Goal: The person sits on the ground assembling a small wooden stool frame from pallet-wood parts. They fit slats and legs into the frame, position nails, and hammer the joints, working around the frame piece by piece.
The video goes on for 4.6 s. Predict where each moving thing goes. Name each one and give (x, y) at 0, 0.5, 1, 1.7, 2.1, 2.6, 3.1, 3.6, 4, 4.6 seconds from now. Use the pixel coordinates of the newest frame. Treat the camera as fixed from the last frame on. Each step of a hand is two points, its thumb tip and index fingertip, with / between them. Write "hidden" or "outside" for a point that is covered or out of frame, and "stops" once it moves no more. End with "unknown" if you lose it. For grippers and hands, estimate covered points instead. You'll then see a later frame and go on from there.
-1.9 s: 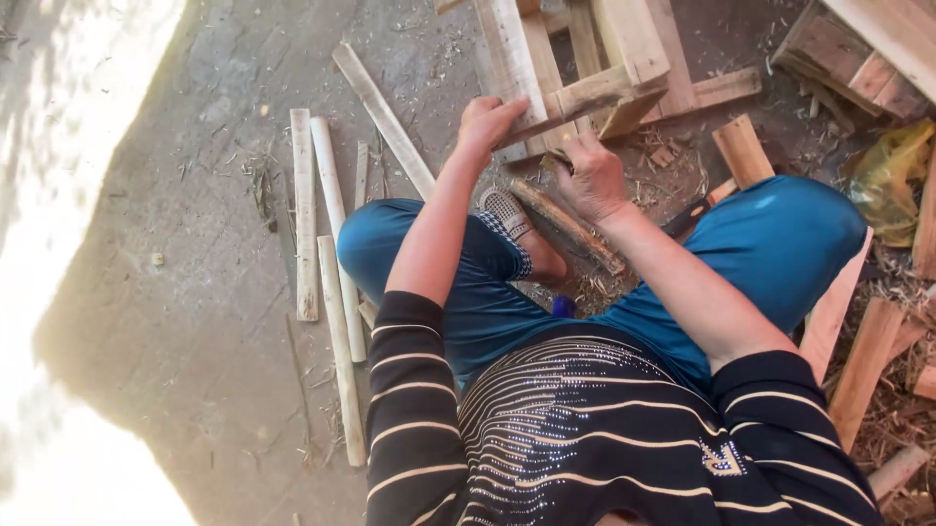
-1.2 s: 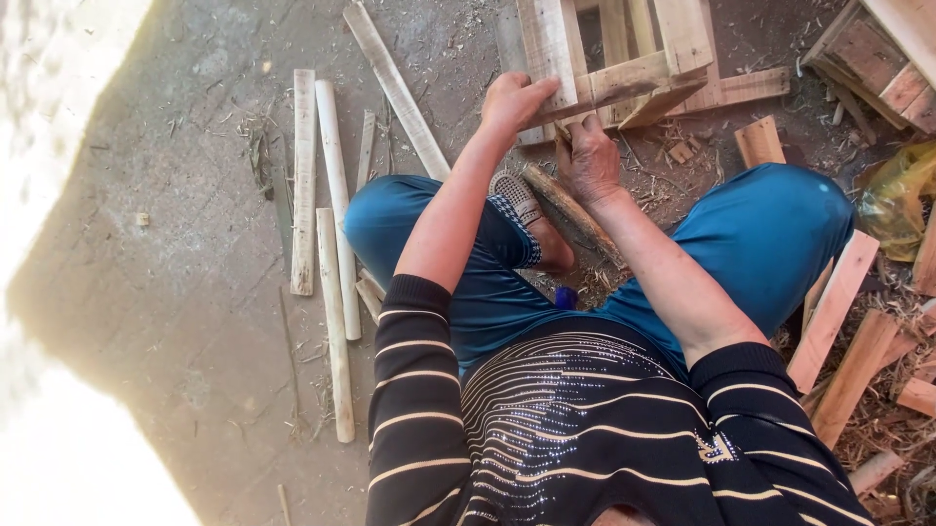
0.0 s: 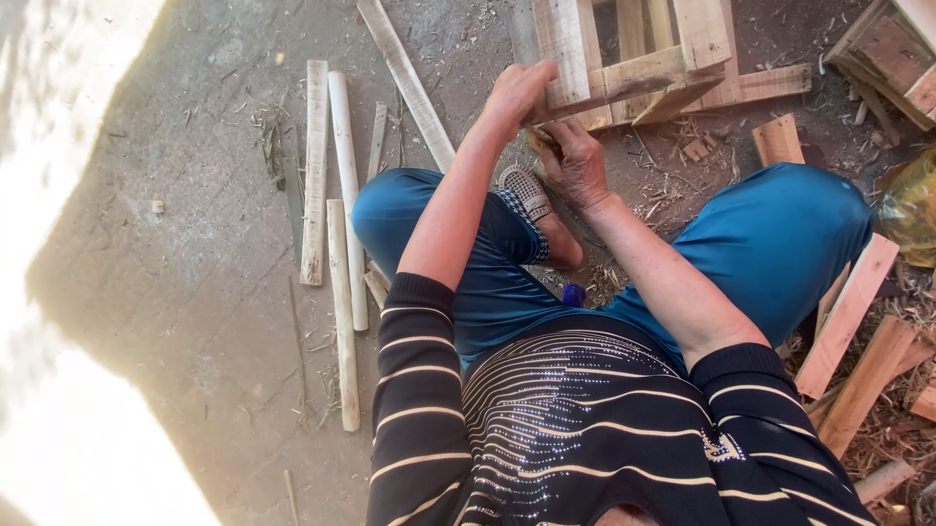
short thin wooden slat: (541, 143) (529, 143) (536, 146) (518, 124) (520, 124) (522, 124) (520, 111) stops
left hand: (547, 72)/(549, 92) (550, 129)/(548, 119) (541, 128)/(537, 125) (512, 128)/(510, 128) (514, 127)/(510, 114) (540, 136)/(510, 106) (526, 133)/(513, 97) (527, 131)/(515, 93) (526, 125)/(514, 97) (525, 121)/(513, 99)
right hand: (535, 142)/(538, 128) (542, 136)/(554, 128) (574, 112)/(575, 96) (583, 95)/(584, 93) (584, 96)/(586, 90) stops

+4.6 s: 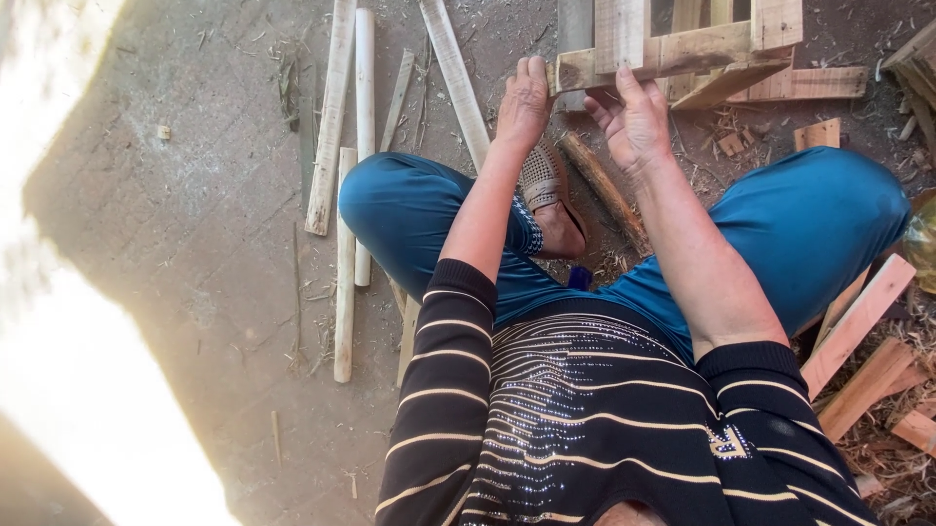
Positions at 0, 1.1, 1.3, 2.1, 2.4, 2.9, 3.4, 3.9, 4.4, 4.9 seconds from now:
wooden stool frame: (692, 32) (691, 37) (694, 37) (698, 39) (700, 39) (706, 35) (702, 37) (717, 55) stops
short thin wooden slat: (551, 79) (512, 103) hidden hidden hidden (554, 88) hidden hidden hidden (578, 110)
rough brown wooden stick: (601, 184) (601, 184) (601, 184) (601, 184) (601, 184) (601, 184) (601, 184) (601, 184) (607, 187) (680, 184)
left hand: (550, 95)/(542, 69) (561, 92)/(557, 69) (558, 97)/(557, 64) (558, 101)/(560, 67) (568, 92)/(562, 64) (551, 104)/(548, 51) (588, 61)/(568, 40) (585, 63)/(556, 26) (587, 91)/(561, 31) (491, 117)/(483, 75)
right hand: (624, 69)/(621, 63) (623, 73)/(618, 65) (628, 72)/(623, 64) (632, 70)/(626, 62) (635, 66)/(627, 56) (636, 68)/(628, 56) (634, 82)/(630, 70) (621, 172)/(618, 168) (614, 214)/(621, 193) (679, 211)/(701, 192)

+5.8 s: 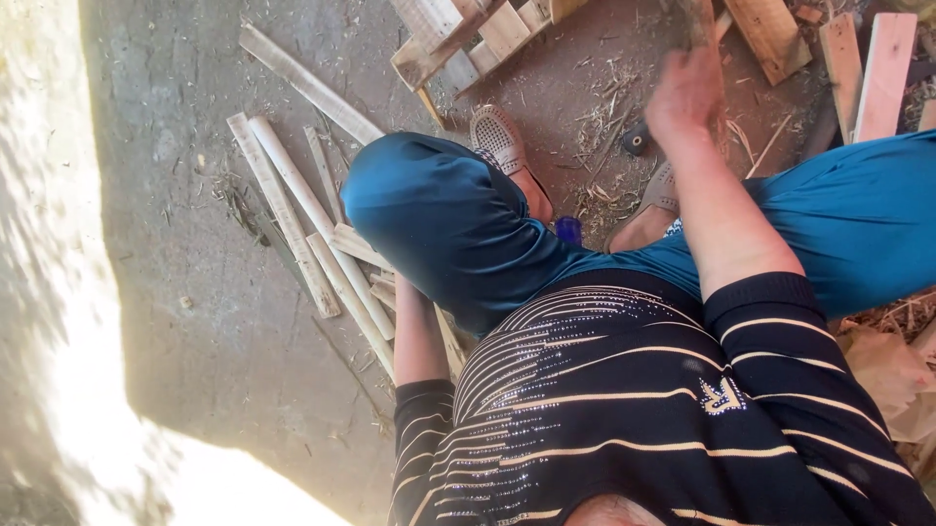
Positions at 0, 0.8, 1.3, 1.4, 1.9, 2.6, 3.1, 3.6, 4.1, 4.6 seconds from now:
rough brown wooden stick: (702, 37) (707, 87) stops
left hand: (354, 199)/(340, 184) (307, 191)/(288, 178) (326, 191)/(299, 168) (329, 184)/(303, 160) (366, 150)/(343, 114) (444, 73)/(431, 34) (493, 213)/(488, 161) (516, 208)/(510, 151) (527, 200)/(523, 140) (535, 198)/(529, 139)
right hand: (675, 89)/(675, 61) (651, 85)/(643, 68) (608, 54)/(609, 46) (603, 50)/(611, 46) (599, 49)/(602, 36) (547, 74)/(546, 65) (858, 29)/(858, 20) (756, 46)/(740, 37) outside outside

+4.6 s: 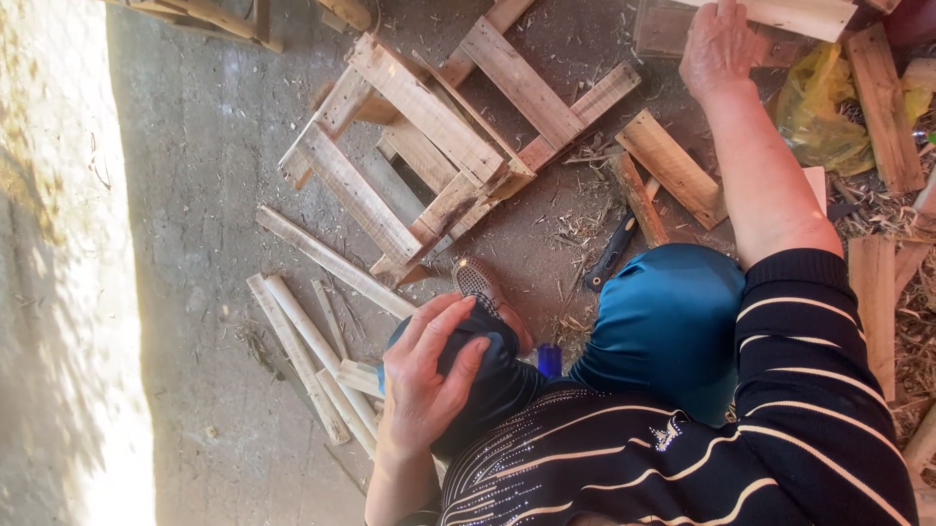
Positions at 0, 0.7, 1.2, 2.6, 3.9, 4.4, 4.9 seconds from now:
rough brown wooden stick: (639, 199) (639, 199) (639, 199) (659, 218) (737, 199) stops
claw hammer with black grip: (626, 226) (626, 226) (626, 226) (626, 226) (682, 204) (626, 239) (519, 305)
small metal nail: hidden hidden hidden (478, 335) (345, 376) hidden hidden
left hand: (485, 347)/(470, 305) (484, 352)/(466, 308) (483, 355)/(467, 313) (474, 344)/(478, 341) (341, 379)/(344, 378) (329, 346)/(334, 339) (397, 321)/(397, 316)
right hand: (701, 31)/(704, 27) (726, 22)/(718, 19) (715, 24)/(710, 19) (675, 260)/(690, 246) (635, 193)/(647, 175) unknown

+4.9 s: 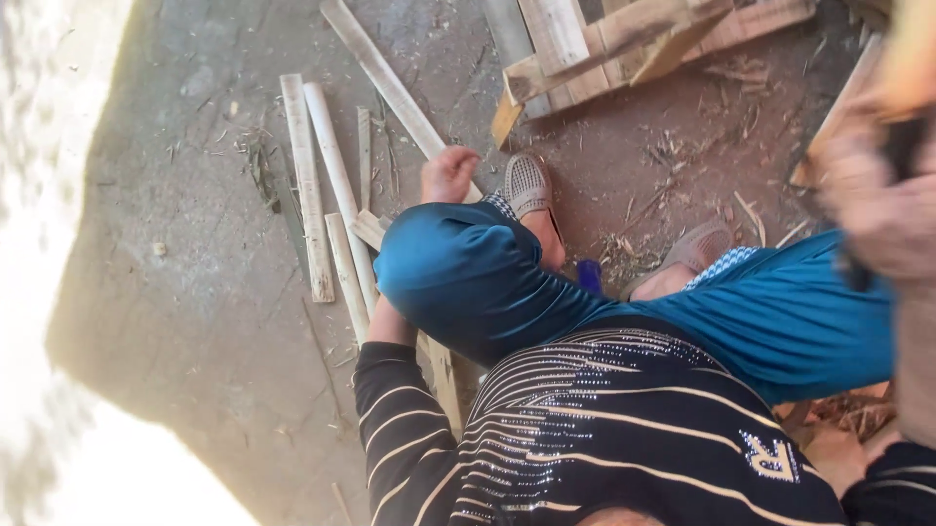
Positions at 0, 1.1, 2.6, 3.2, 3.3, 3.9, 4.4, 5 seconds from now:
claw hammer with black grip: (904, 102) (623, 188) (628, 182) (626, 184) (627, 180) (646, 181) (627, 185) (615, 185)
left hand: (471, 163)/(474, 157) (585, 158)/(585, 152) (580, 153)/(583, 147) (579, 154)/(580, 149) (581, 157)/(582, 147) (616, 189)/(619, 187) (613, 195)/(611, 199) (598, 205)/(600, 209)
right hand: (801, 172)/(810, 129) (621, 198)/(625, 205) (625, 194)/(628, 201) (623, 192)/(627, 201) (623, 192)/(627, 199) (626, 180)/(634, 177) (609, 201)/(616, 183) (608, 202)/(611, 182)

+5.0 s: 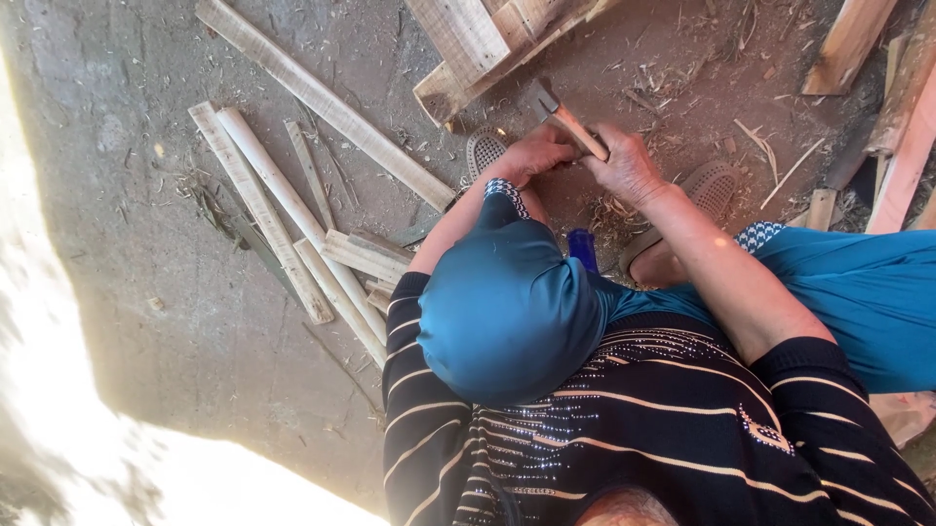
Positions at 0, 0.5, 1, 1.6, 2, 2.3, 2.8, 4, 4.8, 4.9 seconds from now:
claw hammer with black grip: (585, 137) (600, 121) (591, 123) (596, 122) (596, 122) (598, 121) (595, 130) (593, 126) (600, 123) (594, 128)
left hand: (575, 155)/(580, 156) (539, 86)/(535, 82) (543, 89)/(538, 86) (540, 86)/(530, 92) (538, 87)/(528, 93) (542, 87)/(530, 92) (542, 90)/(530, 96) (544, 84)/(530, 94) stops
right hand: (583, 158)/(579, 133) (596, 139)/(603, 139) (592, 143)/(596, 139) (595, 142)/(596, 140) (596, 142)/(598, 141) (597, 141)/(599, 141) (595, 150)/(598, 151) stops

